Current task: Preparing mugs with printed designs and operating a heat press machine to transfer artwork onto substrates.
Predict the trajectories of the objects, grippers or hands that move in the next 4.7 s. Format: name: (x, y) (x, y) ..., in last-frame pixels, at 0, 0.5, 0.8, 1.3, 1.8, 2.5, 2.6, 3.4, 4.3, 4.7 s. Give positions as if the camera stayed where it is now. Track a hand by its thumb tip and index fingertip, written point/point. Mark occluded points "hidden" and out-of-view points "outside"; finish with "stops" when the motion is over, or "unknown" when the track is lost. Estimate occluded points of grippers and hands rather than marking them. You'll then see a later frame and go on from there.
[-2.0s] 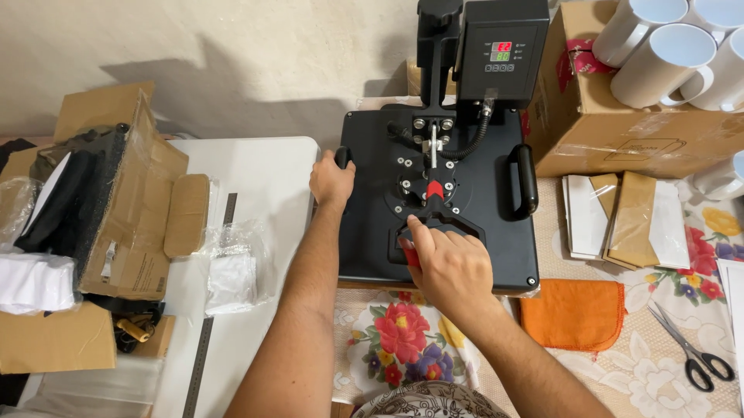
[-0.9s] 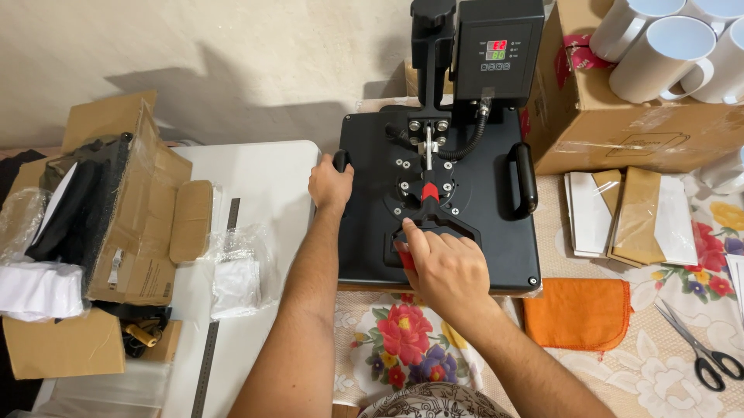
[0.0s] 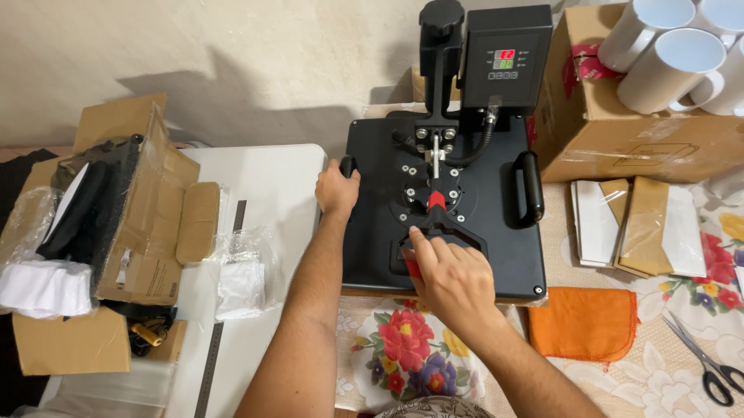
black swing-away heat press: (441, 195) (438, 195) (435, 196) (431, 197) (432, 195) (432, 195) (433, 196) (439, 195) (405, 192) (350, 151)
left hand: (354, 173)/(341, 171) (354, 175)/(335, 156) (354, 172)/(343, 158) (353, 185)/(335, 161) (356, 184)/(337, 161) (353, 184)/(333, 160) (353, 183)/(333, 160) (348, 176)/(331, 153) (326, 152)/(326, 131) (227, 250)/(222, 244)
right hand: (416, 259)/(415, 232) (417, 246)/(416, 224) (429, 242)/(416, 221) (424, 253)/(412, 223) (427, 251)/(419, 222) (447, 80)/(416, 74) (447, 63)/(419, 53) unknown

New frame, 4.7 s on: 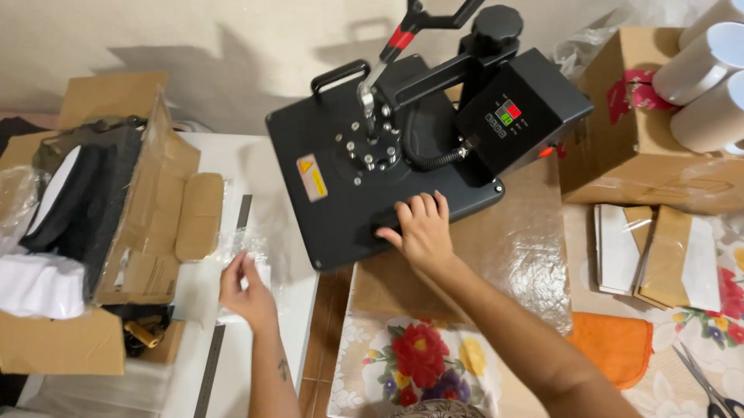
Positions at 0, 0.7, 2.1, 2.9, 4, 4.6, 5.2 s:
black swing-away heat press: (381, 157) (363, 111) (370, 126) stops
brown Teflon sheet: (482, 250) (482, 250) (466, 237) (485, 409) (449, 374) stops
white sheet with faint printed design: hidden hidden hidden (467, 228) (467, 228) (410, 227) (350, 286)
left hand: (247, 260)/(243, 253) (185, 316)/(184, 311) (368, 210)/(367, 211) (317, 411)/(317, 409) (325, 314)/(322, 313) (337, 261)/(346, 269) (289, 336)/(290, 335)
right hand: (377, 236)/(398, 208) (326, 163)/(338, 151) (568, 228)/(568, 231) outside (561, 225)/(545, 232) (497, 211)/(477, 223) (421, 346)/(417, 341)

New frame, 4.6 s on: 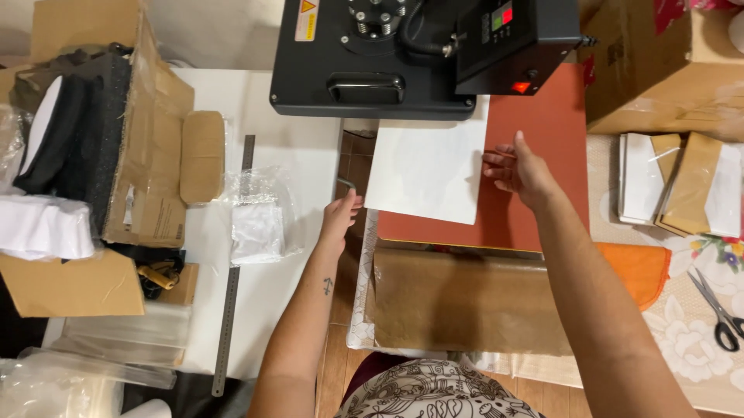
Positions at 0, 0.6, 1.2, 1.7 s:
white sheet with faint printed design: (428, 153) (366, 215) outside outside
left hand: (354, 189)/(361, 199) (308, 266)/(307, 266) outside outside
right hand: (522, 130)/(498, 148) (445, 266)/(437, 265) (315, 378)/(312, 371) outside

